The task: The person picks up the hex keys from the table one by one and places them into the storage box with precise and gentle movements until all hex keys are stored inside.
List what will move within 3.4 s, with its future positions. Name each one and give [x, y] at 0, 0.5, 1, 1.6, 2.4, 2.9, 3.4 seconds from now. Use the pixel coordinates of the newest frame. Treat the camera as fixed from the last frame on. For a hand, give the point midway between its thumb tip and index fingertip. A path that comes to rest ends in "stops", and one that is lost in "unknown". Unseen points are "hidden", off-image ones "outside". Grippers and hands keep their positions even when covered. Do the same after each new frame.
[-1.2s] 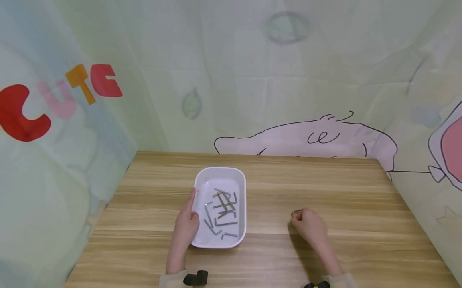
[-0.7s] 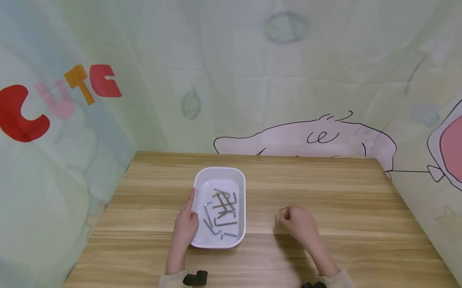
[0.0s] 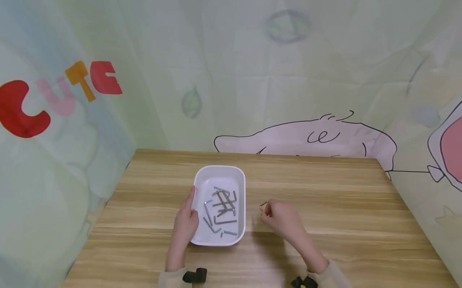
L-shaped metal hex key: [264, 205] [249, 205] [232, 207] [216, 218] [204, 233] [210, 236] [210, 236]
right hand: [256, 215] [243, 214] [226, 216] [213, 224] [202, 234] [205, 227] [224, 221]

